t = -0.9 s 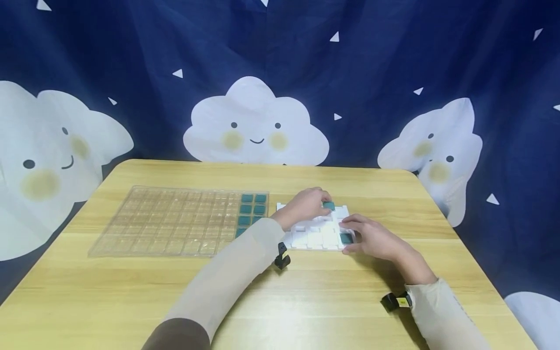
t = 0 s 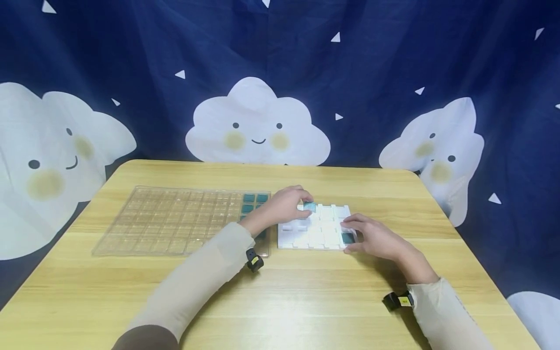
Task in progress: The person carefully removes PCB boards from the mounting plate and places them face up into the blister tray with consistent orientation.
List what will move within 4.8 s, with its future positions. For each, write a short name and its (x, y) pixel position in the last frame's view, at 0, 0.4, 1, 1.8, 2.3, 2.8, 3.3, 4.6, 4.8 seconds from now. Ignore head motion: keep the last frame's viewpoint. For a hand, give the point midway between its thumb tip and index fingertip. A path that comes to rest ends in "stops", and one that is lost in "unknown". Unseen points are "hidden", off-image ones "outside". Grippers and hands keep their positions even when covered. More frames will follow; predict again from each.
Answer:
small green PCB board: (310, 207) (297, 212) (277, 223) (262, 239) (259, 245) stops
left hand: (311, 209) (299, 214) (279, 225) (264, 241) (260, 248) (260, 249) (260, 249) (289, 236) (299, 234)

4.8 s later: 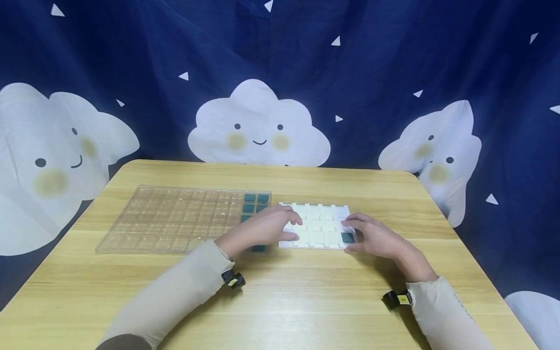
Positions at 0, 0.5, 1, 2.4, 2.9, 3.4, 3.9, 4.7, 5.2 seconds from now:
small green PCB board: (347, 237) (347, 237) (347, 237) (347, 237) (348, 238) (349, 238) (348, 235) (333, 232) (319, 230)
left hand: (298, 233) (317, 232) (329, 230) (349, 239) (351, 242) (352, 244) (350, 238) (333, 234) (320, 233)

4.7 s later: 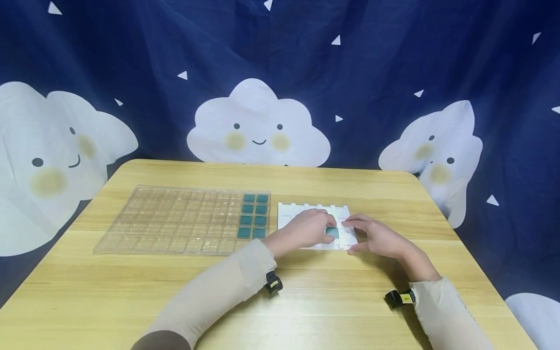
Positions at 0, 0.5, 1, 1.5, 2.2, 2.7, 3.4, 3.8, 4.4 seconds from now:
small green PCB board: (333, 232) (319, 231) (304, 230) (290, 229) (274, 230) (263, 234) (247, 235) (244, 244) hidden
left hand: (333, 234) (319, 233) (306, 233) (291, 232) (276, 233) (265, 236) (250, 237) (244, 246) unknown

